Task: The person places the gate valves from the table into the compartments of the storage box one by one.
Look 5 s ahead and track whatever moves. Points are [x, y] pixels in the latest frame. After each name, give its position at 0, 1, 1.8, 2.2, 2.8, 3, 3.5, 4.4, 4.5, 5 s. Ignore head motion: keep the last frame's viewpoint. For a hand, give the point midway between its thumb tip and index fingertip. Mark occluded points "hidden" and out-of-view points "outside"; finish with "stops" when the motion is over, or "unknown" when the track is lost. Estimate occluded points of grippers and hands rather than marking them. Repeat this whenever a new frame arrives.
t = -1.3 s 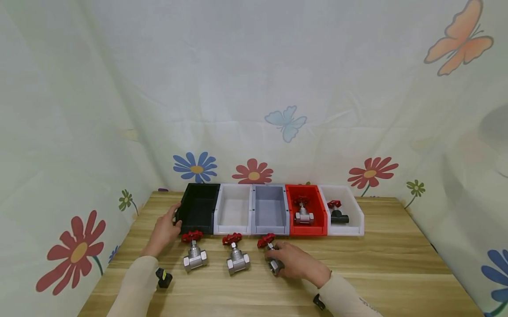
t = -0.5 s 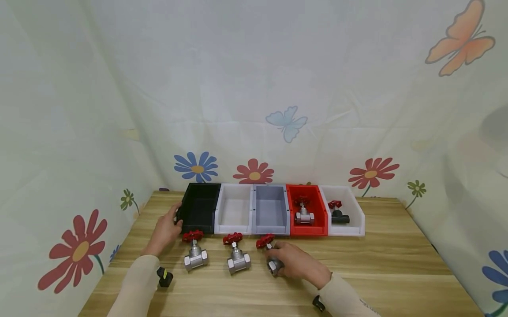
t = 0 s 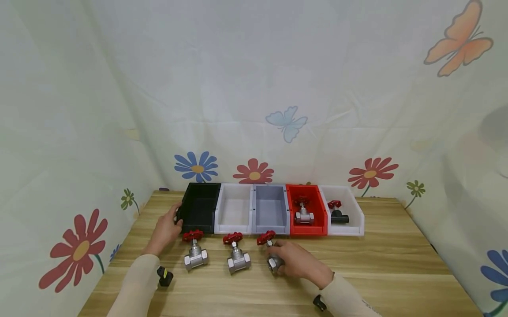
silver gate valve with red handwheel: [271, 252] [274, 233] [274, 217] [273, 211] [273, 205] [272, 203] [272, 200] [270, 205] stops
right hand: [267, 260] [267, 244] [265, 226] [263, 220] [261, 212] [261, 210] [262, 206] [260, 210] stops

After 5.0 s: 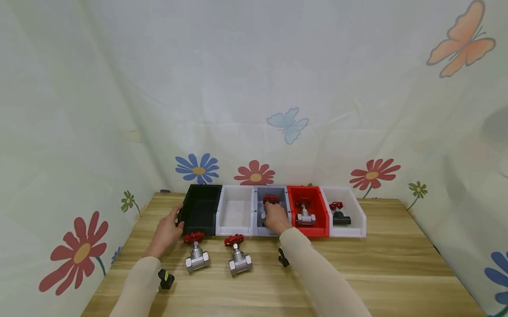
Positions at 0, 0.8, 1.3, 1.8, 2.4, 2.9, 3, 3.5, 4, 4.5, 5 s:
right hand: [260, 213] [259, 213] [260, 213] [258, 211] [261, 206] [270, 204] [271, 204] [285, 203] [299, 203] [313, 200] [332, 202]

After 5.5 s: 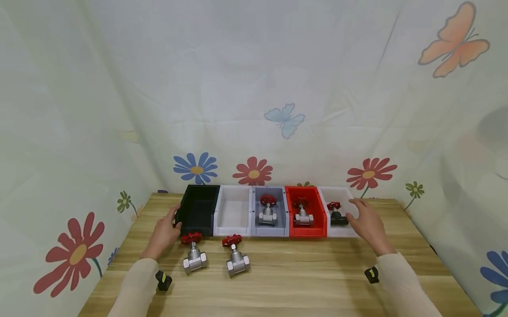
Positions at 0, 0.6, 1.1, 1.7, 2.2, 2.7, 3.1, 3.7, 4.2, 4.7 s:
left hand: [177, 212] [177, 212] [177, 212] [177, 212] [177, 210] [178, 208] [190, 210] [211, 221] [227, 235] [235, 247]
right hand: [341, 205] [347, 210] [350, 213] stops

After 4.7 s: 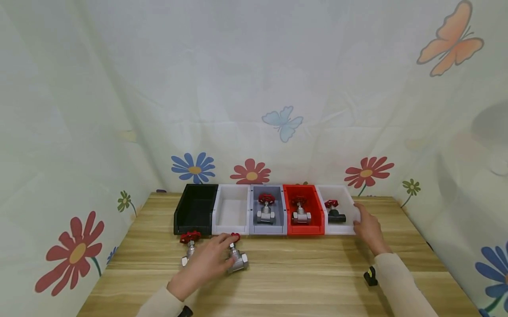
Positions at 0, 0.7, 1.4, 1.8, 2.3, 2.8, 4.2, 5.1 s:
silver gate valve with red handwheel: [234, 254] [234, 254] [234, 253] [234, 253] [235, 252] [235, 254] [231, 247] [227, 230]
left hand: [233, 245] [235, 255] [237, 258] [237, 258] [239, 258] [238, 259] [230, 255] [228, 239]

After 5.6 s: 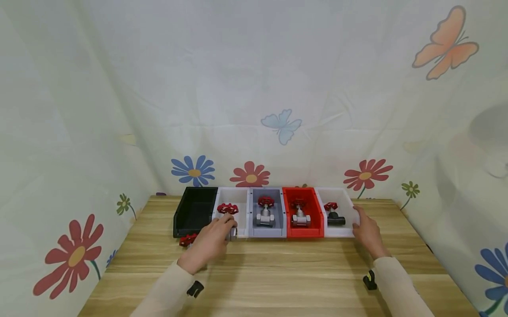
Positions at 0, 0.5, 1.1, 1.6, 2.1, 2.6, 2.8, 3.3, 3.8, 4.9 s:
silver gate valve with red handwheel: [228, 222] [229, 214] [230, 206] [230, 203] [232, 203] [233, 205] [233, 207] [235, 209] [235, 212] [235, 213]
left hand: [228, 232] [229, 223] [229, 215] [229, 211] [231, 211] [234, 213] stops

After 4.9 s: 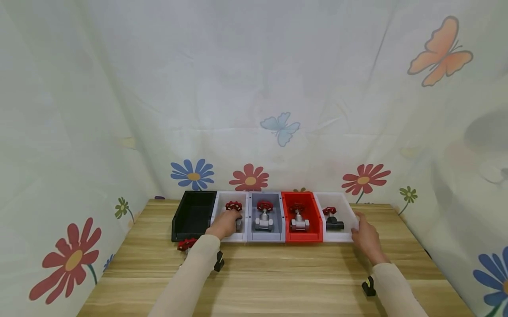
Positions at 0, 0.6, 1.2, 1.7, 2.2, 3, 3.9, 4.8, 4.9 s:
left hand: [234, 219] [235, 218] [234, 217] [233, 217] [226, 222] [210, 238] [202, 253] [195, 265] [195, 265]

